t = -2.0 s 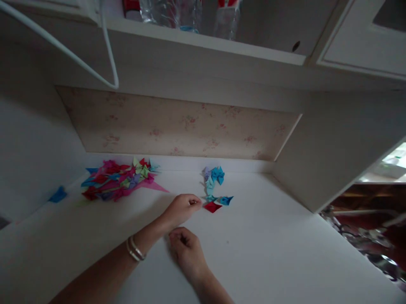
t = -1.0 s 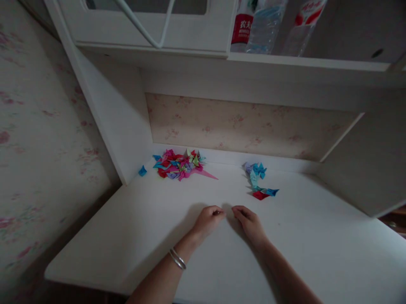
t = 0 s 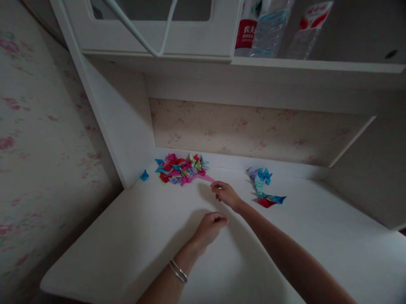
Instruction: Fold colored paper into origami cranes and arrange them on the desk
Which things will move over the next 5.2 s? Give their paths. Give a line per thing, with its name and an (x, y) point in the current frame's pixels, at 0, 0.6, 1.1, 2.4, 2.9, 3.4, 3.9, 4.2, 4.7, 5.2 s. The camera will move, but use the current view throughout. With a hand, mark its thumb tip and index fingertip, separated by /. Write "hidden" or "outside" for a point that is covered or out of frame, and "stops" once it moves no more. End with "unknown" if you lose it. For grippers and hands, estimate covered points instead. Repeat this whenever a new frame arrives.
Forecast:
magenta paper crane: (186, 179) (187, 177) (226, 199) (229, 215) (230, 214) (228, 210) (229, 211) (230, 213) (232, 217) (255, 201)
left hand: (229, 220)/(229, 224) (226, 216)/(227, 220) (224, 213)/(222, 210) (228, 221)/(232, 221) (235, 220)/(234, 222) (231, 216)/(231, 221) (232, 217)/(233, 220) (235, 217)/(236, 221) (237, 221)/(237, 226) (234, 222)/(230, 219)
right hand: (213, 188)/(210, 188) (186, 179)/(183, 179) (232, 196)/(228, 199) (239, 212)/(232, 207) (240, 212)/(235, 215) (240, 212)/(235, 216) (241, 211)/(234, 214) (241, 212)/(233, 214) (244, 210)/(236, 209) (268, 192)/(263, 194)

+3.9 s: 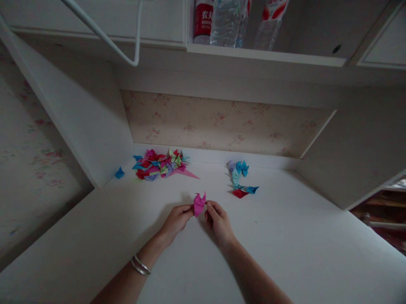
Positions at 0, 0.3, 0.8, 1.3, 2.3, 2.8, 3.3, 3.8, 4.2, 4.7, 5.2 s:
magenta paper crane: (200, 203) (200, 206) (201, 209) (224, 191) (252, 168) stops
left hand: (199, 209)/(202, 212) (201, 209)/(204, 213) (202, 213)/(204, 218) (202, 214)/(201, 211) (199, 202)/(200, 212) (196, 199)/(199, 212) (197, 198)/(199, 211) (199, 203)/(200, 215) (200, 210)/(202, 217) (201, 213)/(203, 222) (199, 214)/(201, 222)
right hand: (207, 203)/(203, 206) (208, 204)/(202, 206) (210, 201)/(205, 201) (232, 183)/(229, 186) (256, 164)/(255, 165) (253, 164)/(252, 165) (255, 166)/(255, 165) (257, 173)/(257, 173) (225, 198)/(228, 202) (202, 213)/(202, 216) (201, 213)/(202, 216)

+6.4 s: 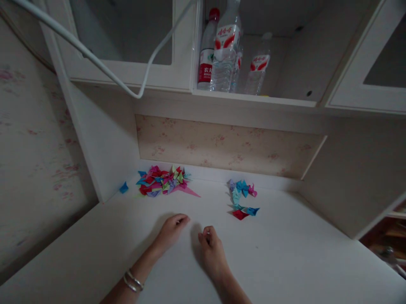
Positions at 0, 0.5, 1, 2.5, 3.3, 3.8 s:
lavender paper crane: (153, 193) (152, 194) (158, 197) (199, 223) stops
left hand: (185, 217)/(186, 221) (145, 199)/(150, 193) (159, 198)/(161, 194) (194, 224)/(194, 228) (195, 224)/(195, 225) (195, 224)/(195, 225)
right hand: (201, 235)/(202, 240) (199, 236)/(201, 241) (199, 231)/(202, 233) (207, 224)/(204, 230) stops

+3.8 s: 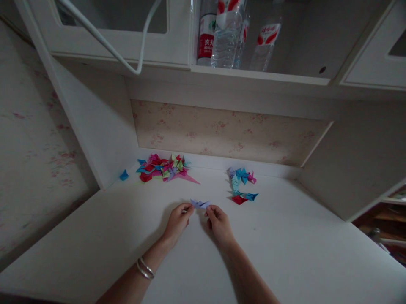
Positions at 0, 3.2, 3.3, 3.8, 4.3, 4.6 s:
lavender paper crane: (200, 204) (251, 203) stops
left hand: (195, 207)/(195, 207) (236, 194)/(236, 191) (219, 194)/(220, 191) (182, 207)/(181, 208) stops
right hand: (208, 207)/(206, 213) (203, 217)/(201, 222) (204, 215)/(200, 218) (194, 207)/(191, 211) (169, 168)/(170, 168) (165, 164)/(168, 164)

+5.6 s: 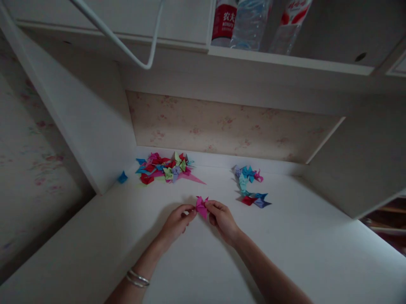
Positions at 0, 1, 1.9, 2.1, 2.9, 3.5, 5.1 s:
magenta paper crane: (202, 207) (201, 215) (200, 217) (200, 217) (201, 216) (203, 217) hidden
left hand: (196, 211)/(196, 209) (200, 218)/(199, 219) (195, 220)/(200, 218) (194, 221)/(199, 218) (198, 218)/(200, 218) (200, 221)/(200, 220) unknown
right hand: (206, 203)/(204, 207) (208, 216)/(203, 214) (207, 219)/(201, 218) (207, 219)/(201, 218) (208, 217)/(201, 216) (209, 214)/(207, 216) unknown

